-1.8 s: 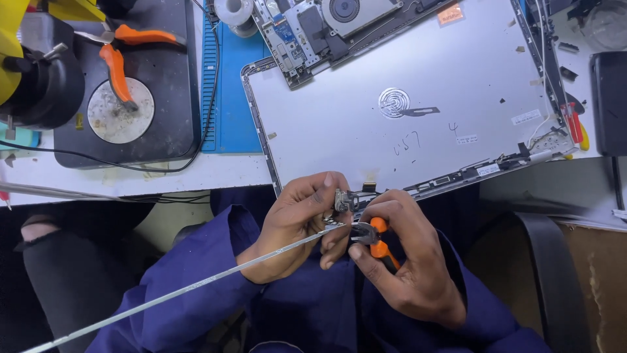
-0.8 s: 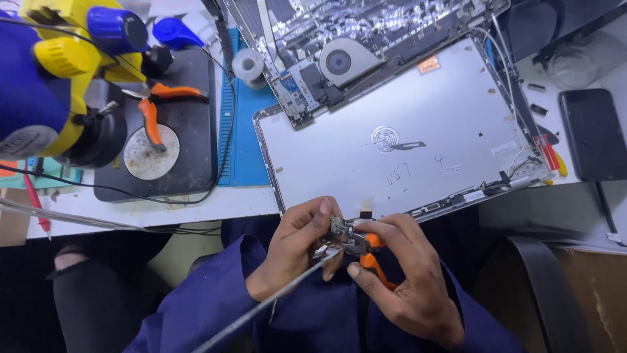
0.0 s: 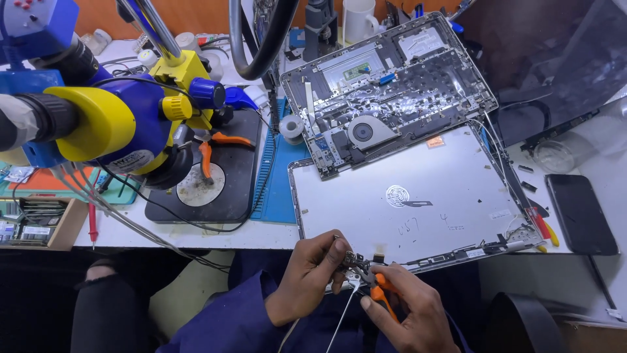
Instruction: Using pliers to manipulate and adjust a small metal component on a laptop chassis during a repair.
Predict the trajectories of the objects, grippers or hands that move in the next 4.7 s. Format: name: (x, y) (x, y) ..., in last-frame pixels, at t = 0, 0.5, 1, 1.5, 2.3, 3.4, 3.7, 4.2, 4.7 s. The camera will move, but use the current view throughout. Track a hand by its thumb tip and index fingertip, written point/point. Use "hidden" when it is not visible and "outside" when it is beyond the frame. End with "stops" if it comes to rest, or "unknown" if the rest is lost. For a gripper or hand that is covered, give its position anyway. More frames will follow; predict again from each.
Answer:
orange-handled pliers: (376, 286) (379, 286) (387, 284) (383, 278) stops
left hand: (344, 240)/(344, 266) (350, 244)/(352, 265) (360, 233)/(356, 258) (347, 230)/(349, 259) (351, 233)/(346, 264) stops
right hand: (364, 297)/(366, 270) (366, 298)/(369, 274) (374, 295)/(376, 272) (370, 292)/(392, 267) (376, 280)/(387, 258) (374, 289)/(388, 262) stops

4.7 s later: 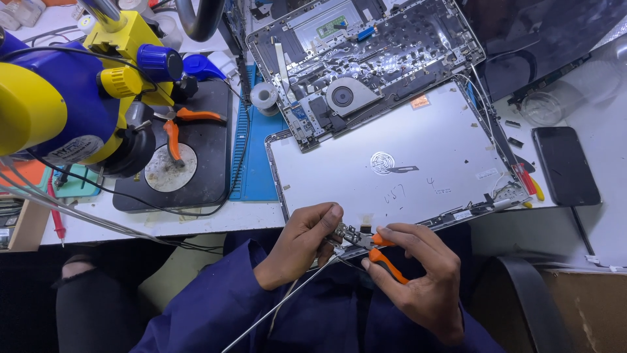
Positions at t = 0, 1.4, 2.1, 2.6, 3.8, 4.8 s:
orange-handled pliers: (375, 248) (377, 251) (375, 252) (373, 255) (348, 272) (349, 270)
metal laptop hinge with long thin bracket: (341, 243) (326, 225) (329, 228) (342, 245) (323, 253) (321, 255)
left hand: (340, 207)/(332, 238) (331, 196)/(328, 231) (331, 197)/(333, 231) (335, 211)/(325, 238) (334, 211)/(301, 240) (331, 213)/(300, 242)
right hand: (366, 263)/(377, 234) (367, 266)/(374, 235) (366, 267)/(373, 236) (361, 267)/(363, 251) (342, 293)/(330, 270) (342, 289)/(331, 264)

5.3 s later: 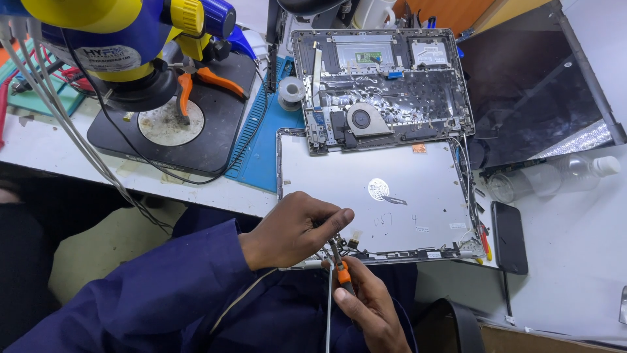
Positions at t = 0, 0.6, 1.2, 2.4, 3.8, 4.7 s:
orange-handled pliers: (342, 273) (343, 273) (343, 271) (365, 263) (380, 257) (374, 260)
metal laptop hinge with long thin bracket: (331, 251) (332, 251) (333, 250) (349, 201) (360, 229) (363, 242)
left hand: (352, 215)/(313, 237) (353, 217)/(315, 238) (350, 209)/(312, 231) (341, 194)/(339, 197) (352, 217)/(356, 218) (357, 229)/(361, 232)
right hand: (338, 286)/(319, 263) (335, 286)/(323, 265) (337, 286)/(324, 264) (357, 280)/(344, 251) (370, 269)/(367, 239) (361, 269)/(367, 243)

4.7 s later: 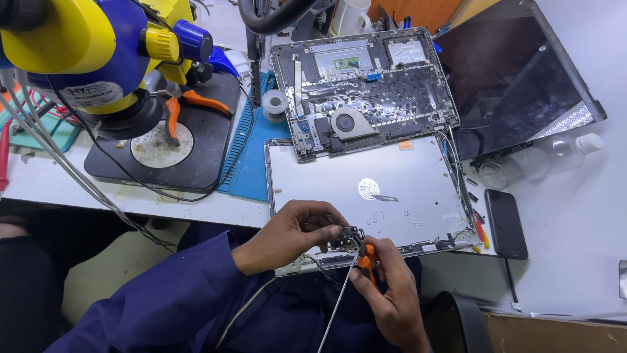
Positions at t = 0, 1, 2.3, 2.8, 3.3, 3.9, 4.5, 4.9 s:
orange-handled pliers: (366, 259) (364, 261) (367, 261) (365, 262) (365, 263) (372, 267) (375, 269) (374, 271)
metal laptop hinge with long thin bracket: (351, 242) (350, 244) (350, 245) (350, 246) (351, 247) (357, 253) (357, 261) (358, 263)
left hand: (343, 230)/(348, 233) (343, 232)/(350, 234) (343, 234)/(348, 236) (343, 234)/(349, 236) (344, 235)/(349, 238) (350, 240)/(352, 243) (352, 248)/(358, 250) (352, 248)/(357, 250)
right hand: (353, 269)/(359, 243) (351, 275)/(357, 247) (357, 271)/(356, 245) (355, 274)/(356, 246) (357, 274)/(356, 246) (359, 261)/(368, 264) (378, 272)/(374, 258) (377, 267)/(373, 260)

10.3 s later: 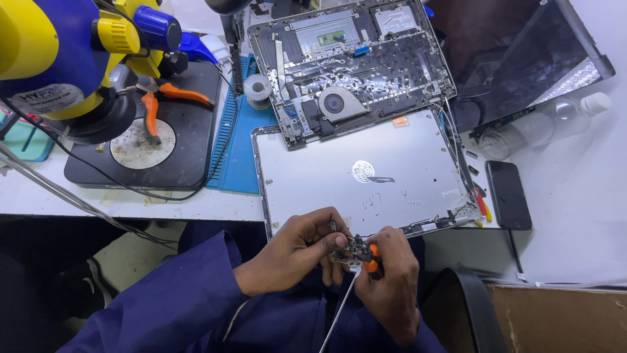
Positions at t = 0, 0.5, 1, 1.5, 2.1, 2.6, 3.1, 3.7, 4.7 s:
orange-handled pliers: (370, 260) (370, 260) (371, 260) (370, 260) (366, 257) (364, 257) (367, 259) (367, 256) (367, 202)
metal laptop hinge with long thin bracket: (354, 254) (352, 254) (353, 254) (352, 254) (348, 252) (350, 251) (352, 251) (352, 250) (349, 191)
left hand: (347, 237)/(346, 245) (347, 238)/(345, 246) (349, 237)/(356, 236) (349, 236)/(346, 246) (344, 232)/(342, 242) (344, 231)/(339, 246) (345, 232)/(339, 247) (345, 228)/(338, 246) (339, 171)/(335, 185)
right hand: (373, 258)/(369, 251) (374, 258)/(369, 254) (371, 257)/(370, 255) (368, 256)/(368, 253) (363, 254)/(366, 253) (369, 256)/(367, 258) (371, 256)/(369, 261) (370, 253)/(370, 261) (356, 203)/(371, 208)

